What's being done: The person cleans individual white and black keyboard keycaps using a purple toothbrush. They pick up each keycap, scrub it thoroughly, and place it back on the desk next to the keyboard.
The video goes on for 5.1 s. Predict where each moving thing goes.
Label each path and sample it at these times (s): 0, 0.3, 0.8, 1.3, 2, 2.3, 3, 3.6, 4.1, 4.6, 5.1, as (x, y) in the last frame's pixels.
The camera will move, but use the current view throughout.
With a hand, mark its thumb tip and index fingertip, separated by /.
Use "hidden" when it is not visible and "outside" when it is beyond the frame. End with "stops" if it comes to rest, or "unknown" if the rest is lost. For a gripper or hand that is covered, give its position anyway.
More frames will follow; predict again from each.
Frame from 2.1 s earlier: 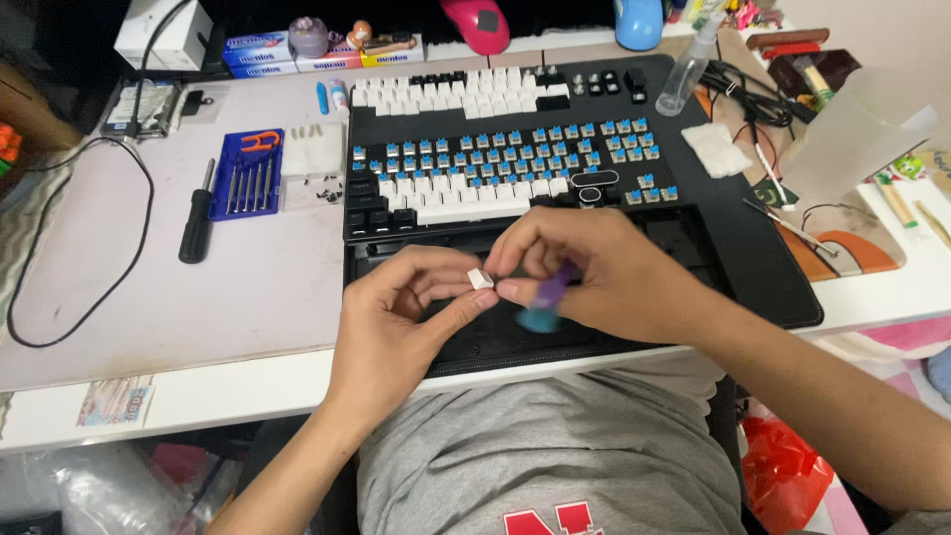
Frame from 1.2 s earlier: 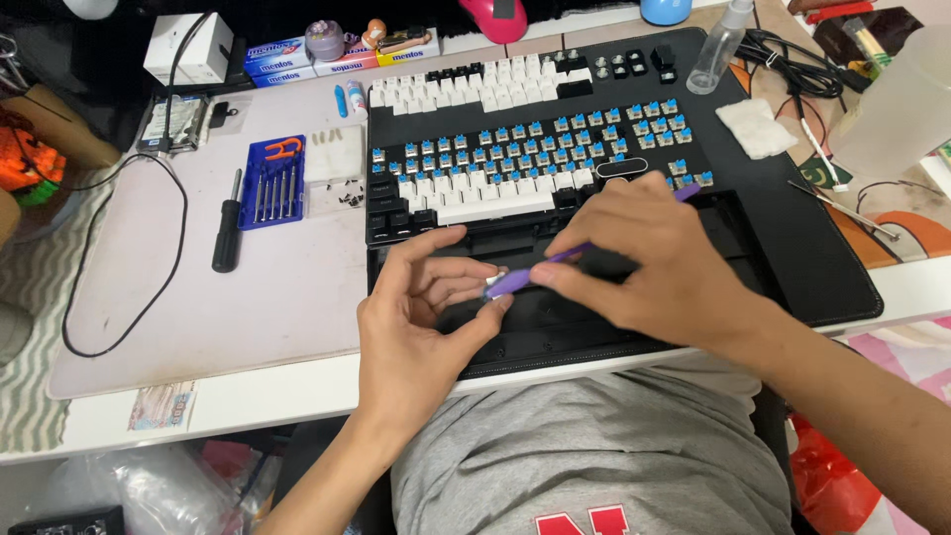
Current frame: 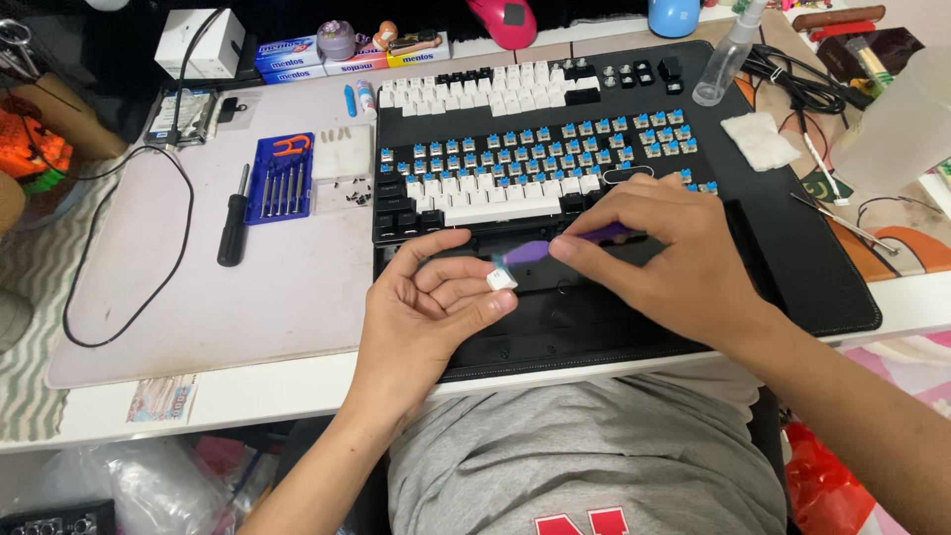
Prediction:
purple toothbrush: (597, 235) (593, 241) (579, 255) (593, 243) (596, 236) (598, 231) (607, 236) (645, 195) (675, 179) (637, 217) (604, 254)
white keycap: (501, 279) (492, 275) (493, 287) (499, 289) (494, 274) (499, 274) (508, 275) (581, 301) (583, 309) (508, 279) (520, 287)
left hand: (507, 304)/(472, 242) (495, 296)/(464, 241) (506, 306)/(469, 245) (509, 301)/(476, 248) (500, 300)/(471, 238) (500, 300)/(494, 246) (499, 303)/(493, 279) (557, 330)/(573, 303) (555, 307)/(592, 302) (502, 293)/(520, 263) (523, 304)/(528, 257)
right hand: (555, 247)/(569, 245) (549, 252)/(563, 252) (537, 267)/(548, 267) (547, 262)/(564, 251) (553, 248)/(566, 247) (556, 242)/(573, 239) (558, 252)/(577, 242) (596, 202)/(611, 204) (625, 183)/(639, 185) (594, 228)/(602, 225) (564, 263)/(580, 257)

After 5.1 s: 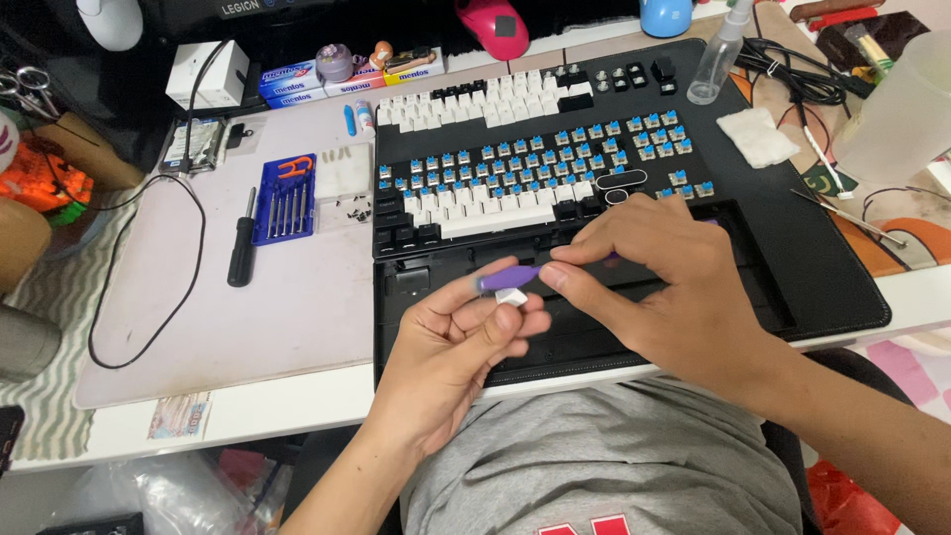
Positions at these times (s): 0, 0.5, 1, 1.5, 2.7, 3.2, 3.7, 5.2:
purple toothbrush: (585, 263) (605, 260) (627, 240) (574, 288) (591, 270) (590, 269) (595, 278) (528, 185)
white keycap: (511, 297) (510, 314) (507, 304) (504, 305) (511, 328) (505, 325) (504, 315) hidden
left hand: (513, 315)/(519, 266) (523, 328)/(517, 285) (524, 325)/(516, 274) (511, 318)/(475, 244) (510, 340)/(472, 251) (505, 339)/(475, 251) (505, 338)/(481, 254) (447, 293)/(468, 288)
right hand: (548, 273)/(562, 267) (557, 291)/(564, 282) (582, 275)/(592, 265) (527, 313)/(541, 305) (538, 308)/(549, 295) (537, 308)/(550, 293) (540, 320)/(557, 308) (507, 188)/(494, 190)

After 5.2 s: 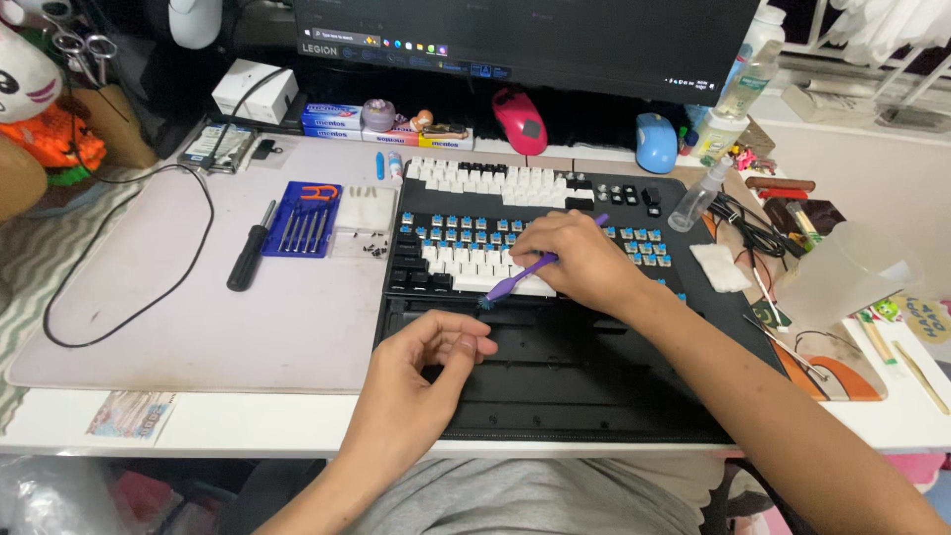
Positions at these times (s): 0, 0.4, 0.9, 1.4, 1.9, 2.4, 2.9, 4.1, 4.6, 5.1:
purple toothbrush: (544, 262) (539, 251) (526, 198) (517, 199) (523, 215) (622, 401) (592, 372) (600, 357) (599, 354) (608, 341)
white keycap: hidden hidden hidden hidden hidden (538, 390) (528, 385) (518, 364) (508, 359) (504, 351)
left hand: (472, 338)/(490, 337) (470, 337)/(486, 337) (461, 333)/(481, 333) (470, 338)/(486, 337) (462, 333)/(458, 293) (544, 420)/(537, 377) (532, 412)/(519, 324) (526, 390)/(478, 283) (519, 386)/(468, 289) (508, 369)/(457, 286)
right hand: (525, 259)/(513, 259) (528, 257)/(508, 263) (515, 210)/(510, 201) (517, 208)/(506, 204) (511, 246)/(508, 224) (545, 400)/(553, 382) (557, 396)/(555, 385) (554, 376)/(556, 358) (558, 359)/(563, 349) (571, 339)/(573, 332)

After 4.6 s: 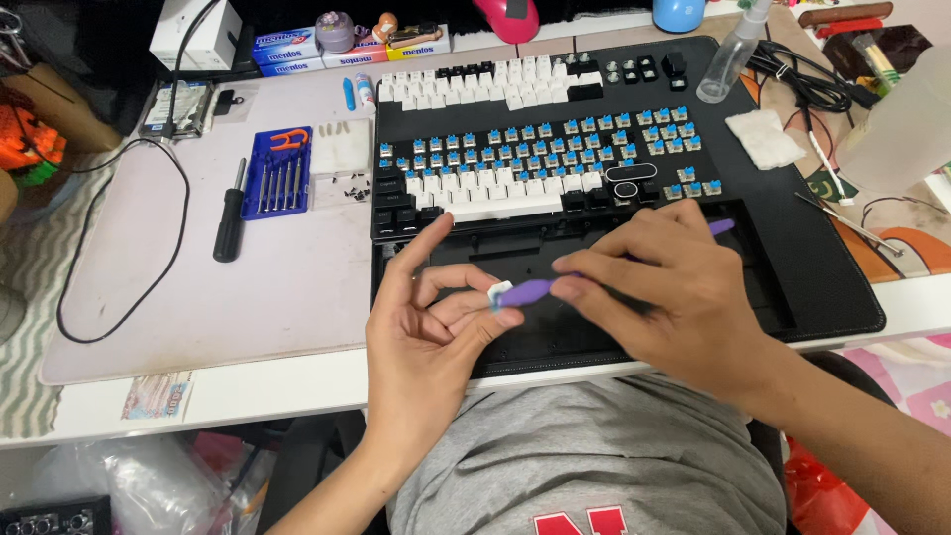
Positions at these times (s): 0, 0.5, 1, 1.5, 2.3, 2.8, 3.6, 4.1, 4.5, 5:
purple toothbrush: (602, 270) (612, 253) (611, 265) (616, 252) (626, 258) (637, 264) (622, 347) (603, 351) (604, 185) (559, 179)
white keycap: (499, 291) (494, 283) (515, 286) (514, 294) (515, 319) (516, 320) (519, 305) (532, 312) (552, 172) (534, 174)
left hand: (515, 319)/(443, 219) (499, 303)/(431, 218) (510, 311)/(483, 231) (512, 312)/(466, 229) (528, 328)/(478, 235) (529, 330)/(481, 238) (528, 330)/(517, 272) (533, 343)/(535, 284) (494, 317)/(513, 299) (519, 353)/(540, 339)
right hand: (555, 284)/(559, 272) (568, 258)/(571, 249) (562, 280)/(566, 265) (564, 267)/(569, 255) (565, 298)/(574, 278) (558, 297)/(577, 277) (553, 333)/(537, 303) (547, 334)/(530, 315) (549, 190)/(551, 171) (519, 176)/(521, 177)

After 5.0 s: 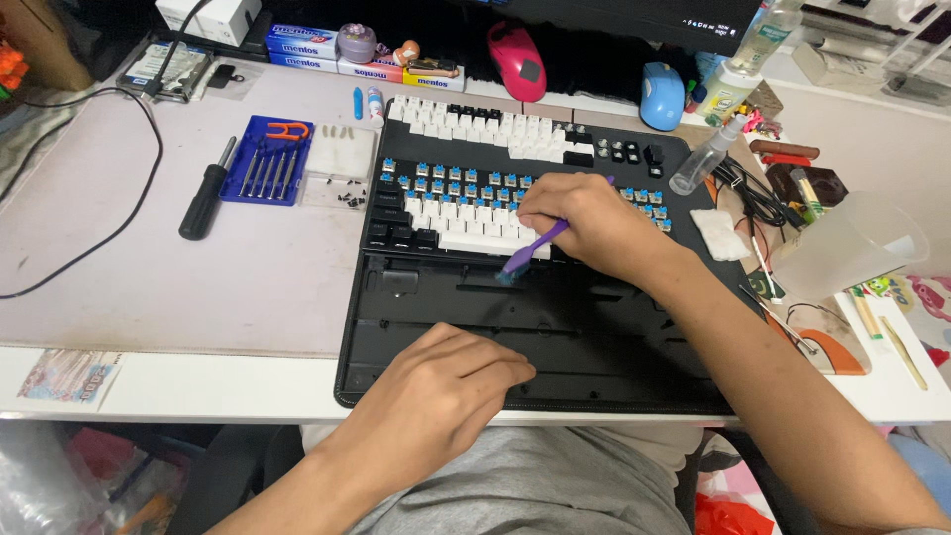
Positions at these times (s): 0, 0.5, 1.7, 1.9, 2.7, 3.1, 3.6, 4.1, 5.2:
purple toothbrush: (557, 229) (545, 228) (528, 136) (558, 190) (608, 325) (600, 319) (598, 321) (585, 331) (597, 322)
white keycap: hidden hidden (511, 143) (510, 190) (528, 345) (509, 330) (510, 332) (515, 331) (515, 340)
left hand: (509, 384)/(531, 374) (514, 390)/(533, 381) (490, 349)/(511, 328) (480, 316)/(467, 259) (525, 362)/(516, 283) (511, 354)/(473, 263) (517, 359)/(469, 269) (517, 365)/(482, 271) (515, 362)/(471, 265)
right hand: (522, 218)/(521, 219) (516, 217)/(539, 231) (514, 156)/(513, 137) (510, 208)/(527, 184) (572, 337)/(570, 328) (566, 335)/(576, 328) (557, 336)/(568, 335) (533, 350)/(554, 347) (554, 334)/(563, 335)

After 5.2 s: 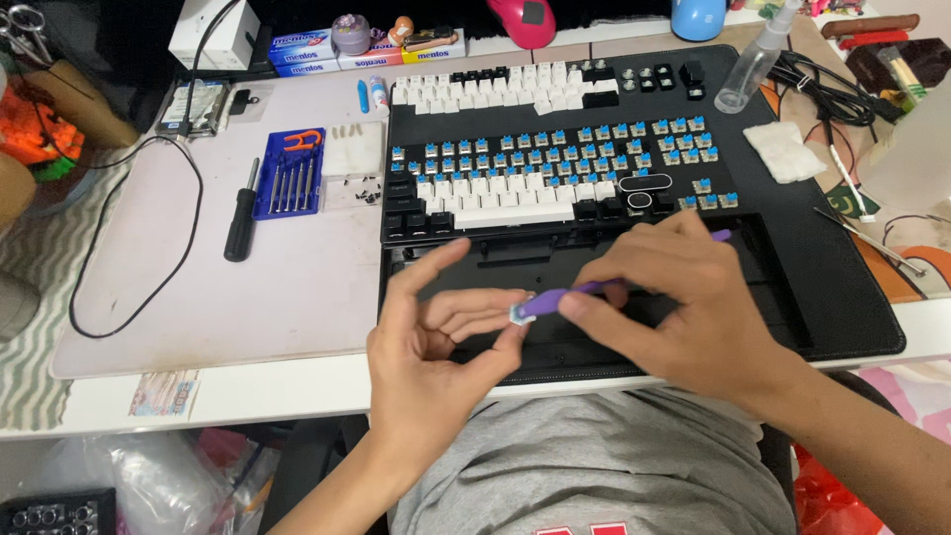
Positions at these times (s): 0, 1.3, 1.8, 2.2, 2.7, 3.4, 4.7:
purple toothbrush: (609, 282) (623, 274) (611, 293) (623, 287) (605, 302) (650, 274) (610, 349)
white keycap: (520, 315) (515, 294) (517, 315) (523, 324) (515, 309) (505, 304) (543, 329)
left hand: (525, 337)/(463, 246) (503, 310)/(516, 286) (525, 339)/(514, 299) (530, 343)/(527, 302) (525, 338)/(515, 299) (526, 327)/(502, 284) (551, 348)/(544, 280)
right hand: (563, 303)/(576, 302) (573, 290)/(591, 287) (560, 310)/(572, 308) (563, 313)/(582, 298) (561, 317)/(574, 314) (581, 303)/(599, 287) (548, 368)/(554, 334)

